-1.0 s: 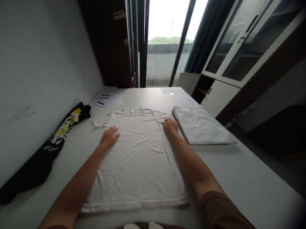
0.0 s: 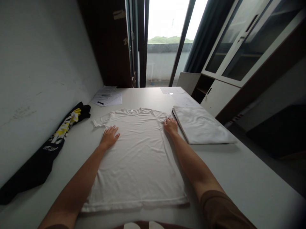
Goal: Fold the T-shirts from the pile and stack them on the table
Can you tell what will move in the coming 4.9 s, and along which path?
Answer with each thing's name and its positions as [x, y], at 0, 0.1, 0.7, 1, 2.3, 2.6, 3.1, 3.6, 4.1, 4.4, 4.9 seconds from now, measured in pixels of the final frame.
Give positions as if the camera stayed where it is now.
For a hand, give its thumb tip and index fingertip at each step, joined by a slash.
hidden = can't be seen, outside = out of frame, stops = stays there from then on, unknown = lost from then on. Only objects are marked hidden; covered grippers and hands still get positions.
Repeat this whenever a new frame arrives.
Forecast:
right hand: [165, 122]/[165, 120] [166, 122]/[165, 120] [167, 121]/[165, 120] [167, 122]/[165, 119] [168, 123]/[165, 120] [168, 123]/[165, 120] [168, 122]/[164, 120] [169, 122]/[165, 119] [166, 120]/[166, 117] [168, 119]/[171, 115] [169, 118]/[172, 114]

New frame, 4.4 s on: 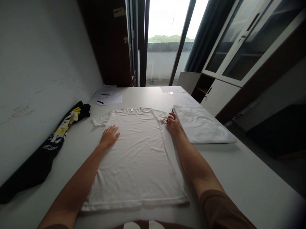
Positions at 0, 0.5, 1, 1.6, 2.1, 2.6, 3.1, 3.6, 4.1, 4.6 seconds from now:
white T-shirt: [137, 152] [137, 152] [137, 152] [137, 152] [137, 152] [134, 146] [134, 151] [134, 150] [133, 152] [130, 155]
left hand: [118, 133]/[118, 128] [118, 133]/[118, 128] [118, 133]/[118, 128] [118, 133]/[118, 128] [118, 133]/[118, 128] [150, 169]/[157, 159] [176, 193]/[177, 187] [166, 192]/[170, 187] [158, 190]/[164, 190] [153, 197]/[158, 196]
right hand: [168, 119]/[171, 114] [169, 118]/[172, 113] [170, 117]/[173, 113] [168, 118]/[171, 114] [167, 118]/[170, 114] [169, 119]/[169, 116] [164, 117]/[168, 114] [165, 112]/[167, 111] [161, 113]/[161, 109] [158, 115]/[158, 112]

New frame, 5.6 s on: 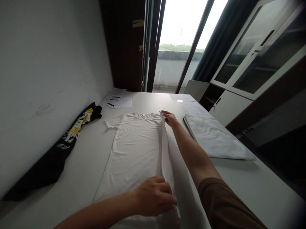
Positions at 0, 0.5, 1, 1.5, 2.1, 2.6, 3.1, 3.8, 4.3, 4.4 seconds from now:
white T-shirt: [140, 160] [137, 159] [136, 159] [136, 159] [134, 160] [135, 155] [134, 152] [134, 152] [131, 158] [132, 161]
left hand: [174, 208]/[175, 204] [167, 212]/[167, 210] [166, 207]/[161, 207] [168, 207]/[165, 209] [168, 201]/[167, 200] [168, 210]/[172, 186] [156, 199]/[159, 172] [123, 177]/[125, 161] [105, 186]/[104, 187] [106, 190]/[105, 193]
right hand: [162, 114]/[161, 112] [142, 120]/[141, 117] [142, 117]/[140, 113] [135, 119]/[135, 114] [147, 119]/[145, 116] [149, 118]/[151, 115] [148, 118]/[150, 115] [130, 124]/[130, 120] [114, 120]/[114, 119] [121, 113]/[120, 113]

